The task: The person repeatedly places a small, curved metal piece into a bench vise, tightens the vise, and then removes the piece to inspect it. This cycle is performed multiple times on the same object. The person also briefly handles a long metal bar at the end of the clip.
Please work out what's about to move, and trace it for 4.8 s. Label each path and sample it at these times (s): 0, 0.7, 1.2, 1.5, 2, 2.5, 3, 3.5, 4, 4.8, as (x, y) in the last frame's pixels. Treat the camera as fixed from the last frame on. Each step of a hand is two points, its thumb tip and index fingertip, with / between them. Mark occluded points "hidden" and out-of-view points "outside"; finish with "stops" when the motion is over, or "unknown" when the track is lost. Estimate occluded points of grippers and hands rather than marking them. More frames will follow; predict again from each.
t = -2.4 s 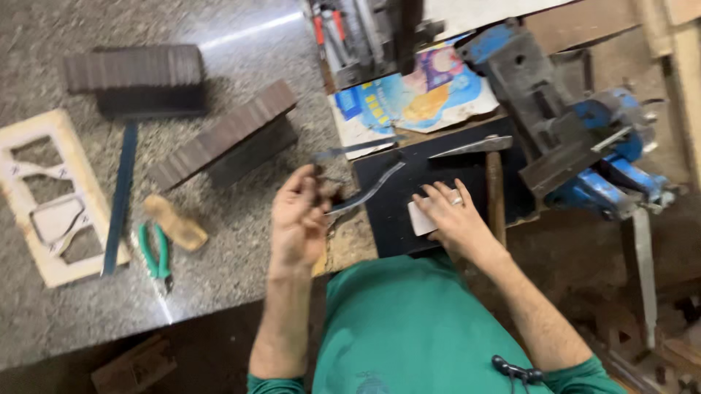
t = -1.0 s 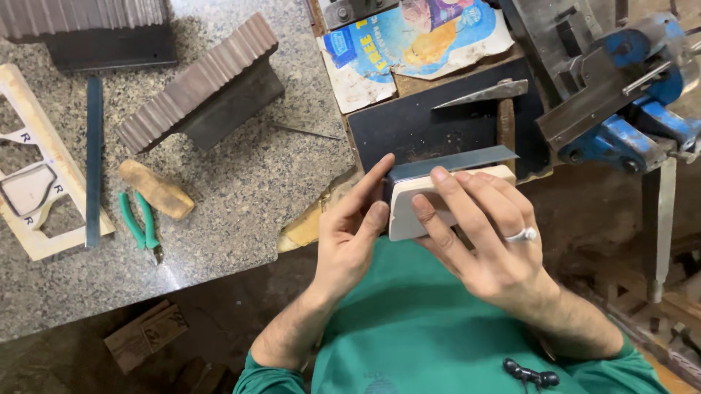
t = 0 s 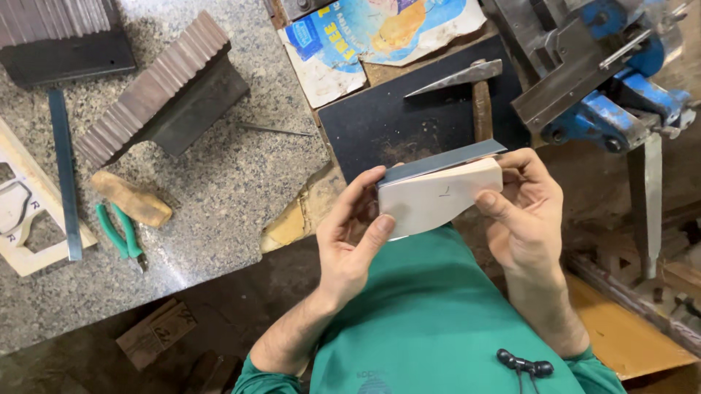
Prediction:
bent blue steel strip: (422, 169) (414, 174) (412, 177) (413, 168) (430, 169) (414, 168) (399, 170) (396, 169) (400, 156) (460, 47)
pale wooden template block: (436, 197) (435, 194) (414, 201) (415, 195) (435, 199) (422, 198) (420, 195) (419, 190) (422, 163) (381, 156)
left hand: (390, 220)/(377, 169) (381, 213)/(377, 199) (377, 214)/(370, 180) (378, 205)/(374, 176) (402, 211)/(408, 182) (386, 205)/(397, 179) (374, 206)/(361, 157) (378, 207)/(374, 188) (382, 195)/(380, 188) (427, 109)/(459, 84)
right hand: (484, 193)/(496, 168) (478, 172)/(471, 145) (454, 196)/(460, 155) (460, 185)/(476, 158) (471, 178)/(480, 156) (448, 177)/(455, 156) (446, 175)/(456, 157) (419, 196)/(441, 143) (385, 208)/(432, 123) (568, 194)/(623, 174)

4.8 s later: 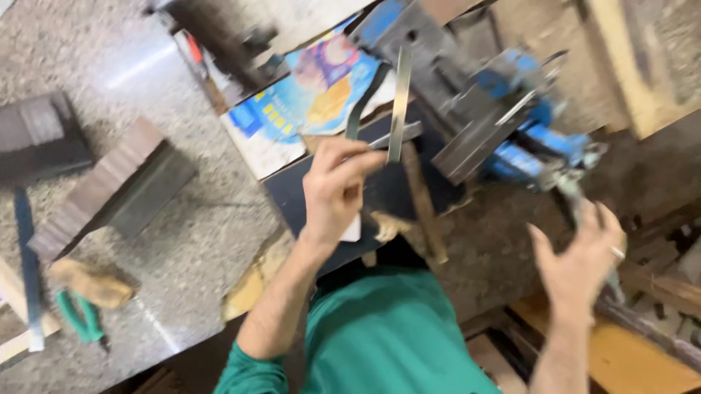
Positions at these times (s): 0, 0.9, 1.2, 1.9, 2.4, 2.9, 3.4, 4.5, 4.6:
bent blue steel strip: (379, 118) (442, 46) (438, 43) (433, 55) (448, 33) (321, 157) (222, 199) (287, 220) (289, 219)
pale wooden template block: (350, 225) (350, 225) (350, 225) (350, 225) (350, 225) (350, 225) (352, 188) (311, 247) (312, 244)
long steel lever handle: (592, 235) (573, 251) (578, 248) (580, 247) (589, 236) (584, 229) stops
left hand: (359, 175)/(381, 154) (419, 46)/(435, 39) (413, 44)/(432, 37) (402, 55)/(422, 51) (417, 47)/(434, 42) (272, 164)/(290, 141) (180, 204)/(197, 182) (261, 258)/(274, 230) (257, 254)/(267, 223)
right hand: (532, 231)/(582, 211) (601, 293)/(616, 292) (602, 286)/(615, 285) (599, 288)/(614, 290) (606, 279)/(623, 274) (350, 253)/(313, 208) (356, 214)/(325, 171) (299, 265)/(272, 232) (302, 264)/(278, 230)

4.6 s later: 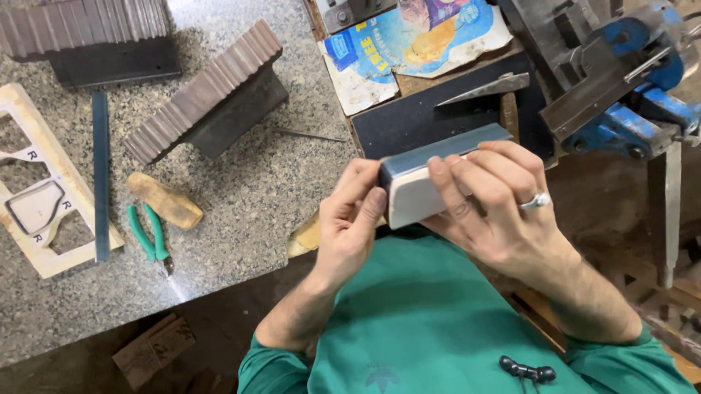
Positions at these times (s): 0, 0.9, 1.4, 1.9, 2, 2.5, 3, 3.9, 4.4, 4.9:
bent blue steel strip: (425, 156) (437, 148) (440, 136) (431, 169) (428, 168) (432, 164) (405, 148) (465, 140) (486, 126) (462, 137)
pale wooden template block: (433, 189) (443, 180) (459, 163) (461, 176) (459, 178) (460, 168) (485, 137) (472, 126) stops
left hand: (382, 192)/(391, 162) (403, 170)/(426, 142) (417, 172)/(433, 139) (432, 183)/(435, 172) (432, 184)/(435, 169) (434, 174)/(435, 157) (412, 154)/(409, 142) (432, 163)/(432, 152) (453, 143)/(441, 143) (436, 148)/(424, 138)
right hand: (422, 208)/(431, 161) (452, 204)/(439, 189) (414, 208)/(459, 174) (445, 204)/(474, 167) (445, 203)/(476, 169) (446, 198)/(471, 155) (471, 151)/(494, 119) (456, 161)/(463, 157) (467, 139)/(475, 142) (449, 152)/(455, 153)

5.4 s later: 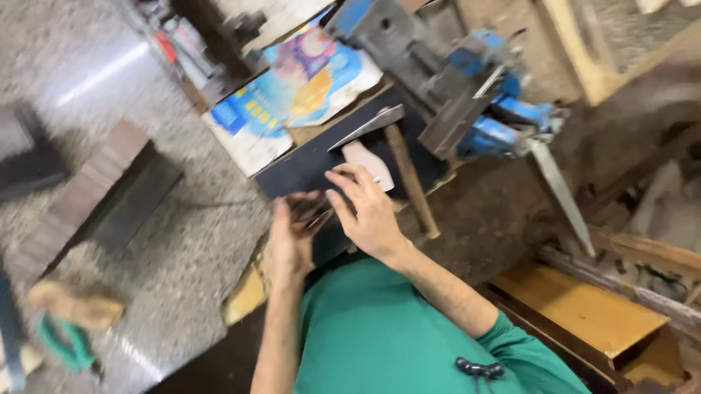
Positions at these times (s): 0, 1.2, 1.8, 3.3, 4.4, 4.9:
bent blue steel strip: (315, 213) (289, 208) (300, 216) (327, 221) (313, 169) (375, 97)
pale wooden template block: (369, 165) (307, 219) (306, 251) (343, 243) (336, 212) (319, 215)
left hand: (278, 205)/(301, 200) (259, 220)/(287, 212) (265, 248)/(299, 234) (277, 254)/(297, 208) (311, 208)/(304, 196) (369, 132)/(367, 116)
right hand: (332, 200)/(333, 178) (326, 226)/(290, 214) (318, 274)/(290, 250) (384, 226)/(381, 201) (354, 199)/(357, 185) (531, 235)/(555, 223)

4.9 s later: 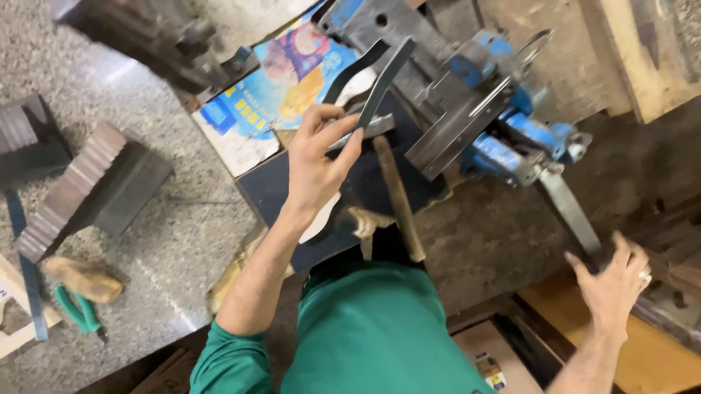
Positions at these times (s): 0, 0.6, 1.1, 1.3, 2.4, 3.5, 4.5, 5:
bent blue steel strip: (367, 93) (405, 37) (401, 39) (402, 41) (407, 23) (197, 225) (226, 272) (264, 253)
pale wooden template block: (321, 217) (321, 217) (321, 217) (321, 217) (321, 217) (249, 243) (268, 286) (304, 271)
long steel lever handle: (572, 217) (603, 229) (575, 227) (575, 224) (580, 226) (559, 229) stops
left hand: (358, 136)/(356, 117) (394, 57)/(397, 40) (390, 65)/(399, 44) (389, 67)/(398, 46) (405, 44)/(401, 28) (163, 255)/(199, 241) (175, 291)/(230, 258) (219, 272)/(269, 240)
right hand: (572, 253)/(609, 243) (635, 282)/(655, 277) (601, 276)/(623, 287) (604, 277)/(626, 287) (591, 266)/(618, 256) (228, 274)/(183, 268) (273, 293)/(288, 246) (333, 258)/(336, 231)

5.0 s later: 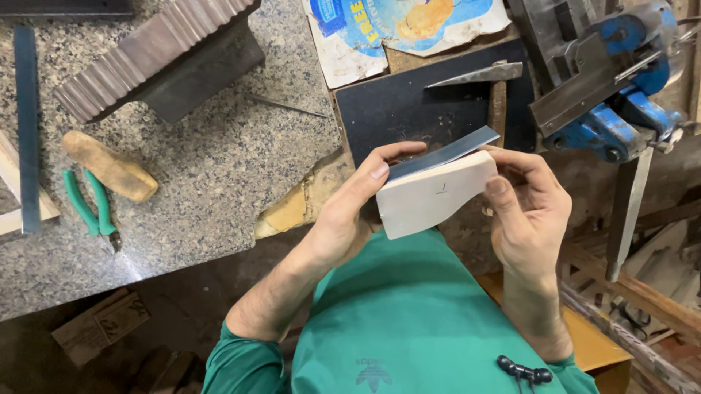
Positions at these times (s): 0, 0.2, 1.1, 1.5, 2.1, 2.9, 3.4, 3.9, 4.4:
bent blue steel strip: (429, 159) (437, 160) (413, 114) (480, 50) outside outside outside outside outside
pale wooden template block: (434, 195) (445, 192) (460, 178) (411, 123) stops
long steel lever handle: (631, 212) (631, 212) (631, 212) (631, 212) (565, 233) (540, 232) (548, 234) (558, 237) (560, 235)
left hand: (380, 167)/(418, 151) (384, 161)/(430, 153) (398, 157)/(401, 152) (438, 105)/(461, 89) outside outside outside outside outside
right hand: (495, 180)/(495, 156) (505, 177)/(504, 152) (479, 192)/(505, 182) (485, 162)/(496, 142) (587, 279)/(599, 282) (564, 267)/(576, 273) (570, 270)/(581, 279) (576, 270)/(588, 275) (583, 271)/(595, 271)

